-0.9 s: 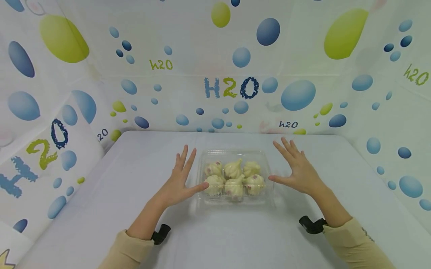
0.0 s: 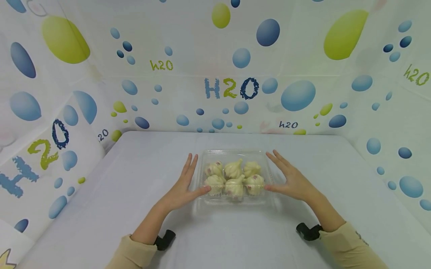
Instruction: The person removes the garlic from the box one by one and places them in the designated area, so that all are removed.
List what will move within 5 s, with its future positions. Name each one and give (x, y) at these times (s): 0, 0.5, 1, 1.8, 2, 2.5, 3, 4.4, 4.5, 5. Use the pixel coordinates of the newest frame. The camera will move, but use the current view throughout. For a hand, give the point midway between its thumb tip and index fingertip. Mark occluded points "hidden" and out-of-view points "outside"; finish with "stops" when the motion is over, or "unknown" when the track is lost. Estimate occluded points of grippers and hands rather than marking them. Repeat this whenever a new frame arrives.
clear plastic hinged box lid: (234, 171) (234, 171) (234, 171) (234, 171) (234, 171) (235, 170) (234, 168) (237, 164) (237, 163) (237, 160)
left hand: (198, 170) (200, 173) (203, 178) unknown

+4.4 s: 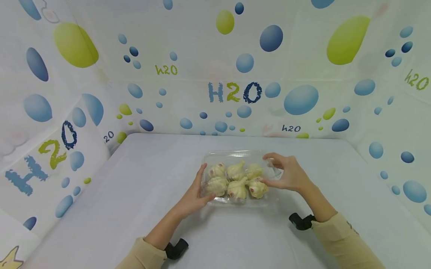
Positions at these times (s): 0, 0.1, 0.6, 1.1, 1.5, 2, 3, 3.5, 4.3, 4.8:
clear plastic hinged box lid: (240, 166) (240, 165) (240, 162) (241, 155) (240, 139) (238, 131) (238, 138) (237, 146) stops
right hand: (256, 171) (256, 170) (255, 166) (261, 154) (263, 138) (263, 135) (261, 144) (262, 145) (262, 146) (257, 148)

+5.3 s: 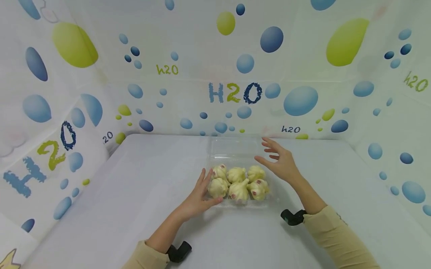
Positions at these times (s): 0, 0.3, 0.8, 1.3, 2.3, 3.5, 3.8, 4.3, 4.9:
white garlic bulb: (220, 173) (220, 173) (220, 173) (220, 173) (220, 173) (218, 172) (218, 171) (218, 167) (221, 160)
right hand: (254, 147) (249, 148) (240, 151) (230, 153) (212, 163) (212, 169) (212, 171) (210, 166) (212, 159)

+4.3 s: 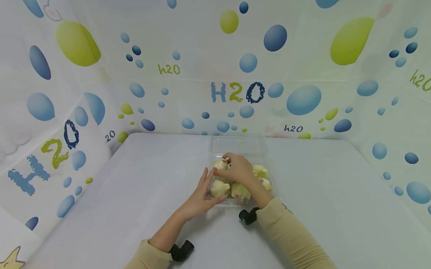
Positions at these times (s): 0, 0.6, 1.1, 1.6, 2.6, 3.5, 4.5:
white garlic bulb: (221, 166) (224, 159) (229, 157) (238, 154) (262, 154) (285, 155) (302, 159)
right hand: (213, 165) (214, 159) (220, 156) (230, 152) (253, 151) (276, 152) (293, 156)

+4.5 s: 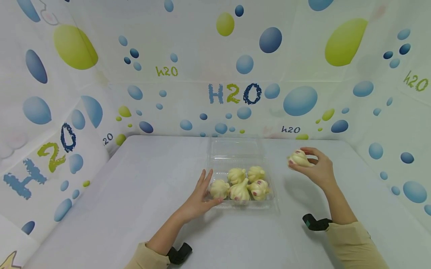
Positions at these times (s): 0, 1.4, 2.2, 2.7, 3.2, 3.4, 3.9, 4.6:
white garlic bulb: (299, 159) (289, 170) (285, 169) (285, 169) (281, 171) stops
right hand: (290, 156) (282, 165) (278, 166) (278, 167) (279, 166) (282, 164) (288, 157) (275, 149)

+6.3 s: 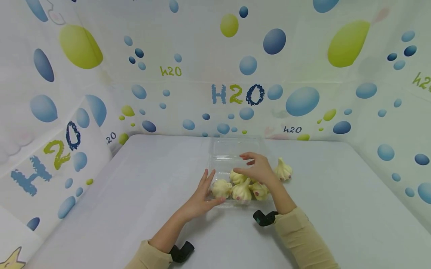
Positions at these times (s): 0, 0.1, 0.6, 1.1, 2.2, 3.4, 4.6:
white garlic bulb: (238, 176) (238, 176) (238, 176) (238, 175) (249, 163) (273, 158) (303, 155)
right hand: (231, 164) (231, 165) (230, 173) (230, 176) (239, 163) (264, 156) (295, 151)

